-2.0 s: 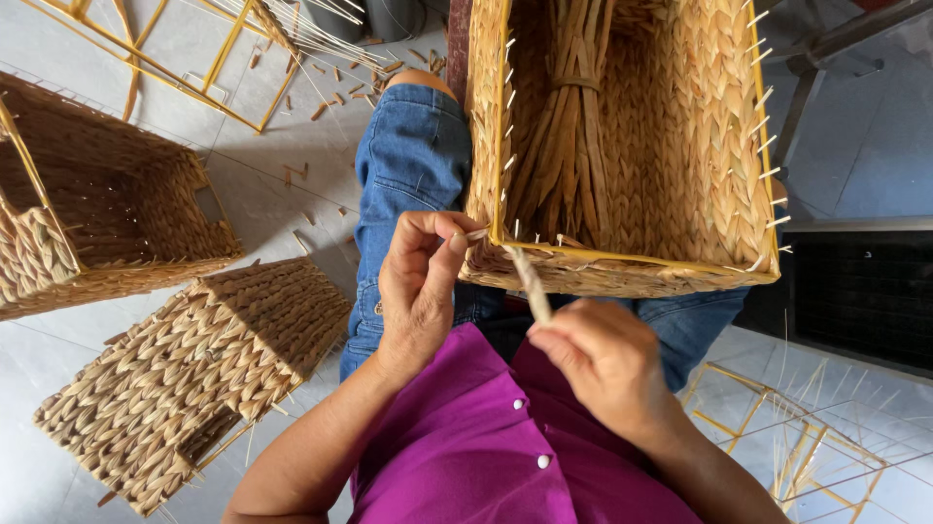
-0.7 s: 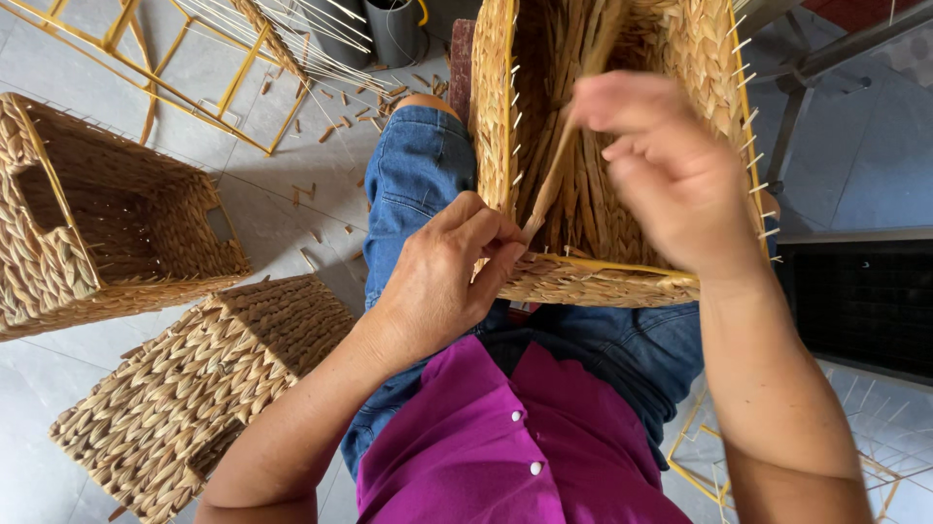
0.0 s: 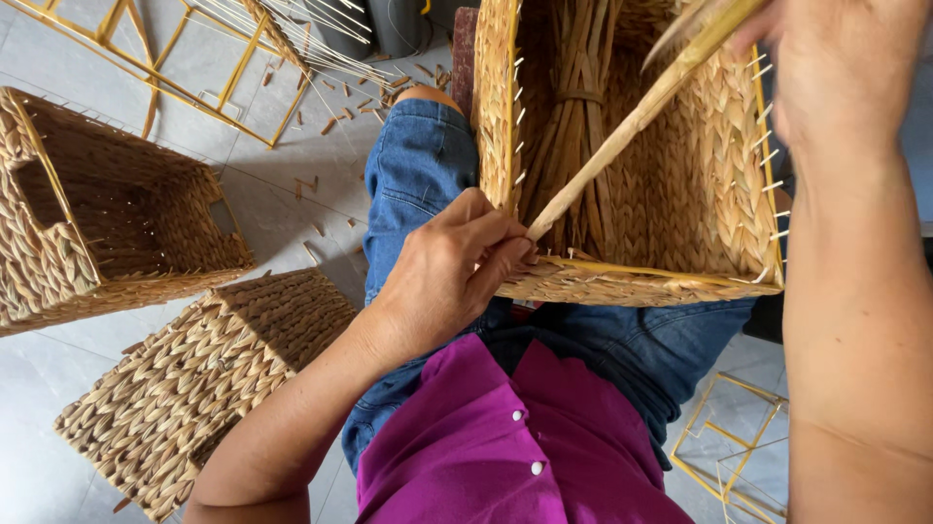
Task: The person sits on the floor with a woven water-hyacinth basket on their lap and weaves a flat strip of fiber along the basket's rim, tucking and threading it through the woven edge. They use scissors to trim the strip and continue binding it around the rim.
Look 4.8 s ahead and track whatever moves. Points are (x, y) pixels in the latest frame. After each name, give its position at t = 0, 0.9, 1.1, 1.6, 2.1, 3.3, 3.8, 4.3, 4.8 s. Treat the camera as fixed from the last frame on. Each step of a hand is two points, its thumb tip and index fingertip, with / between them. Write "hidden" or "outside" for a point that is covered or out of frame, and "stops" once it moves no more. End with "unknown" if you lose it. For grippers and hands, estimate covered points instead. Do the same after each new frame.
flat water-hyacinth fiber strip: (663, 90) (601, 111) (589, 113) (577, 124) (564, 112) (637, 424) (730, 185) (619, 82) (588, 117)
left hand: (523, 246)/(519, 238) (513, 264)/(514, 236) (512, 264)/(514, 233) (513, 256)/(516, 240) (510, 253)/(508, 238) (502, 272)/(530, 244) (538, 255)/(539, 237) (525, 251)/(522, 238) (526, 265)/(518, 238)
right hand: (764, 2)/outside (544, 160)/(538, 167) (531, 175)/(527, 179) (556, 184)/(558, 174) (510, 282)/(515, 278) (602, 427)/(594, 401) (721, 207)/(690, 202) (657, 7)/(652, 28) (618, 83)/(585, 107)

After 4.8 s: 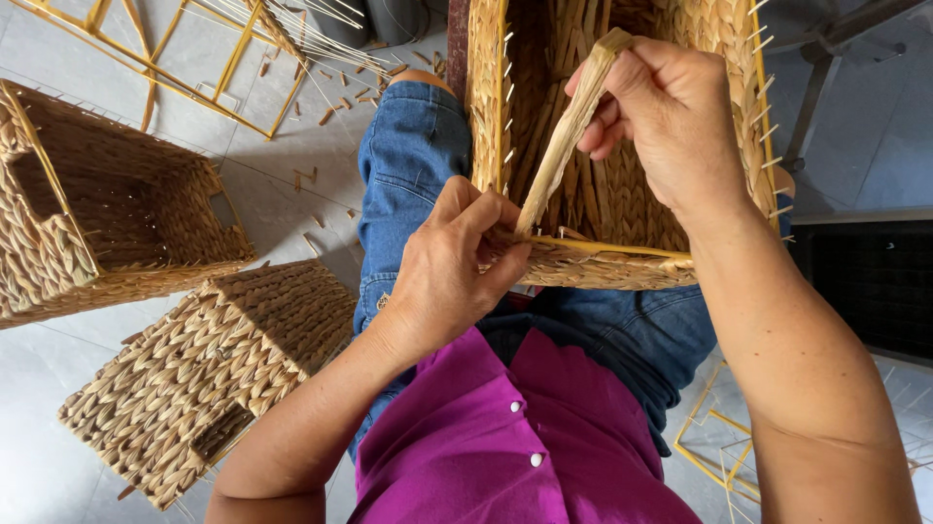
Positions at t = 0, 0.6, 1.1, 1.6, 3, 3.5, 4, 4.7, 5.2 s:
flat water-hyacinth fiber strip: (583, 96) (542, 118) (568, 120) (573, 125) (562, 391) (652, 405) (682, 402) (551, 54) (592, 111)
left hand: (522, 250)/(513, 223) (516, 248)/(507, 208) (518, 250)/(510, 212) (523, 250)/(517, 222) (525, 229)/(516, 223) (533, 233)/(515, 227) (522, 252)/(538, 227) (527, 238)/(525, 227) (540, 258)/(530, 237)
right hand: (614, 59)/(581, 86) (559, 76)/(541, 109) (563, 122)/(545, 139) (541, 183)/(532, 180) (593, 393)/(587, 365) (592, 388)/(587, 360) (653, 405)/(641, 373) outside (608, 47)/(583, 76)

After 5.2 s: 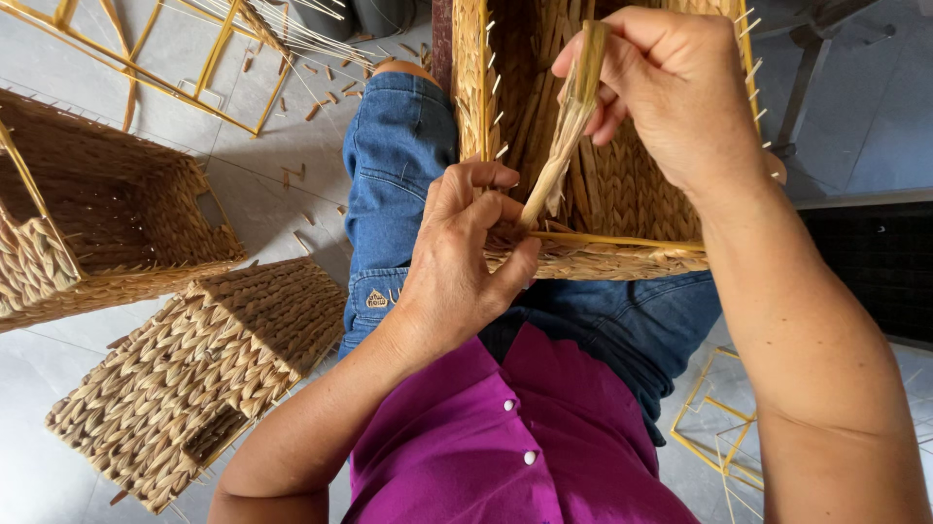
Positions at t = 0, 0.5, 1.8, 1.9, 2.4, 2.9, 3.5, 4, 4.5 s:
flat water-hyacinth fiber strip: (576, 99) (566, 115) (529, 160) (497, 174) (504, 121) (505, 118) (501, 120) (503, 122) (506, 128)
left hand: (528, 251)/(517, 230) (529, 253)/(515, 223) (509, 238)/(511, 212) (510, 239)/(508, 212) (505, 234)/(495, 221) (513, 238)/(508, 210) (509, 241)/(495, 211) (512, 244)/(502, 213) (513, 245)/(504, 213)
right hand: (591, 33)/(566, 64) (570, 63)/(553, 83) (578, 265)/(561, 249) (562, 279)/(548, 258) (544, 274)/(532, 239) (511, 288)/(536, 231) (509, 285)/(528, 233) (542, 215)/(528, 200) (538, 223)/(530, 214)

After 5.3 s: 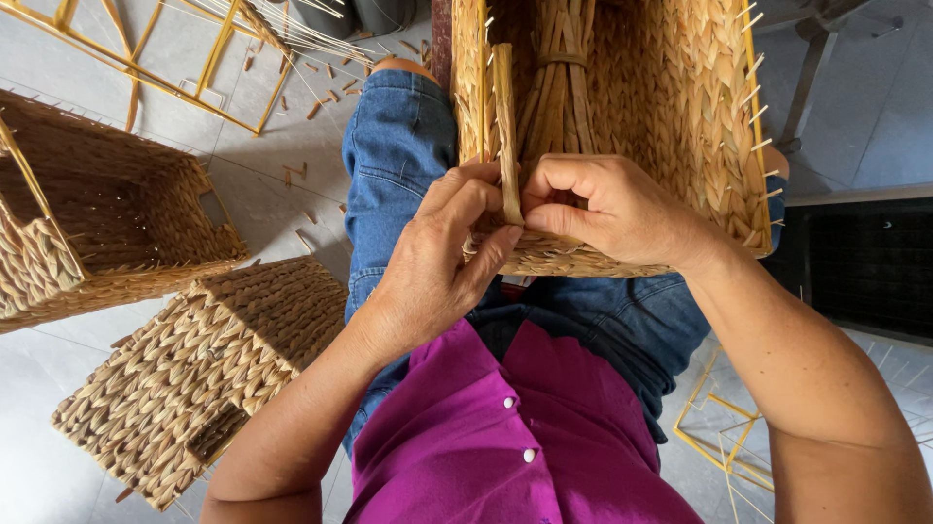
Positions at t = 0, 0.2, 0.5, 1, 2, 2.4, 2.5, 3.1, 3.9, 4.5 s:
flat water-hyacinth fiber strip: (506, 122) (501, 118) (500, 115) (600, 76) (561, 133) (537, 132) (532, 128) (537, 129) (555, 140) (548, 139)
right hand: (533, 218)/(539, 211) (555, 153)/(545, 132) (521, 162)/(478, 130) outside/(630, 7) (555, 106)/(538, 113) (536, 106)/(521, 122) (530, 107)/(517, 125) (539, 159)/(532, 169) (538, 172)/(531, 176) (536, 180)/(526, 180)

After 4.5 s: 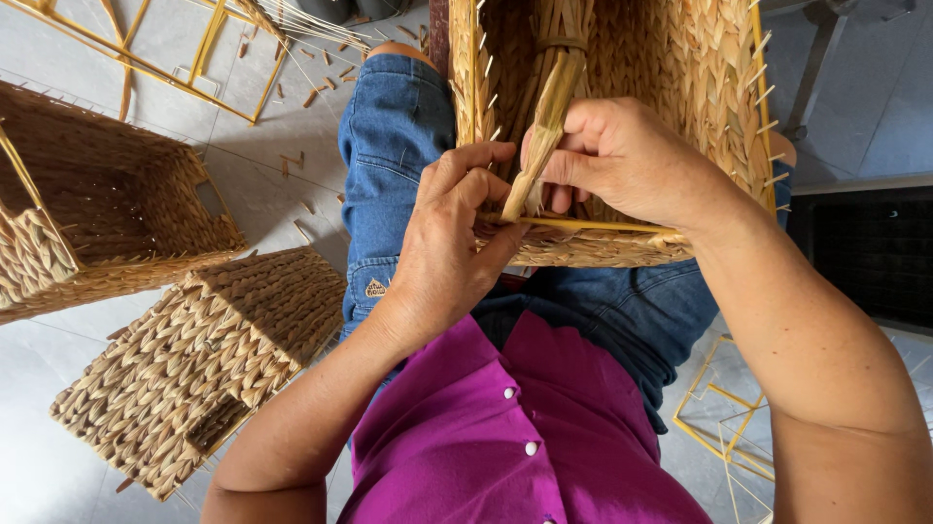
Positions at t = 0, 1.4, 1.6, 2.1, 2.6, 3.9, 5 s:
flat water-hyacinth fiber strip: (548, 125) (511, 133) (521, 131) (507, 134) (505, 132) (528, 128) (708, 369)
left hand: (516, 233)/(507, 204) (511, 205)/(500, 205) (509, 200)/(501, 200) (504, 199)/(501, 199) (504, 201)/(506, 204) (517, 196)/(506, 200) (519, 230)/(518, 204)
right hand: (536, 167)/(525, 167) (563, 206)/(561, 180) (545, 242)/(546, 228) (540, 223)/(546, 210) (530, 220)/(539, 202) (557, 269)/(564, 259) (613, 299)/(608, 285)

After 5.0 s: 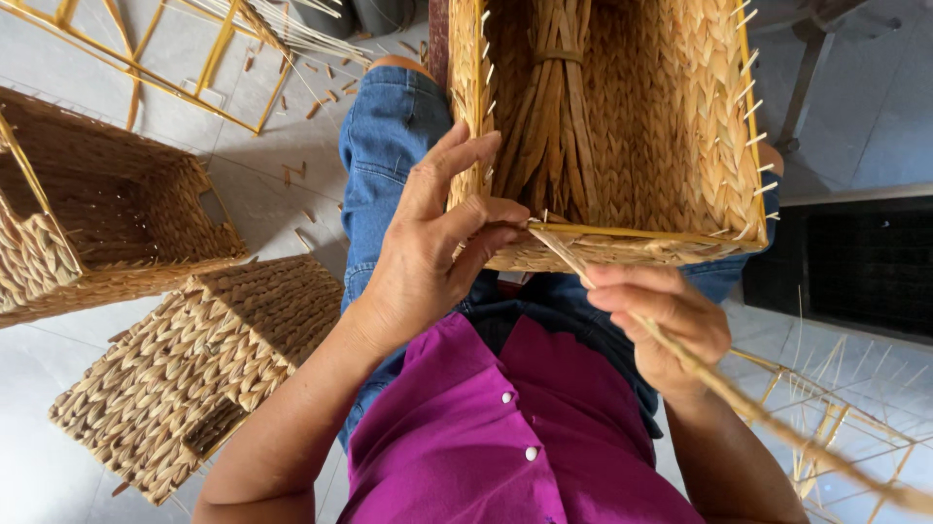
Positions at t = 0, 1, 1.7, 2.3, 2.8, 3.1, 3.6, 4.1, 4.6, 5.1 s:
flat water-hyacinth fiber strip: (700, 371) (544, 69) (548, 78) (589, 101) (581, 128) (575, 131) (550, 152) (548, 150) (611, 370) (719, 382)
left hand: (514, 235)/(513, 209) (525, 225)/(518, 210) (517, 215)/(518, 209) (520, 219)/(526, 210) (525, 241)/(513, 225) (522, 240)/(519, 197) (520, 238)/(509, 213) (511, 224)/(518, 217) (520, 210)/(517, 212) (524, 226)/(525, 209)
right hand: (607, 303)/(601, 289) (560, 144)/(554, 126) (569, 143)/(565, 121) (617, 52)/(591, 70) (589, 93)/(575, 106) (583, 93)/(568, 109) (560, 132)/(553, 145) (554, 249)/(555, 232) (662, 398)/(655, 391) (615, 324)/(610, 299)

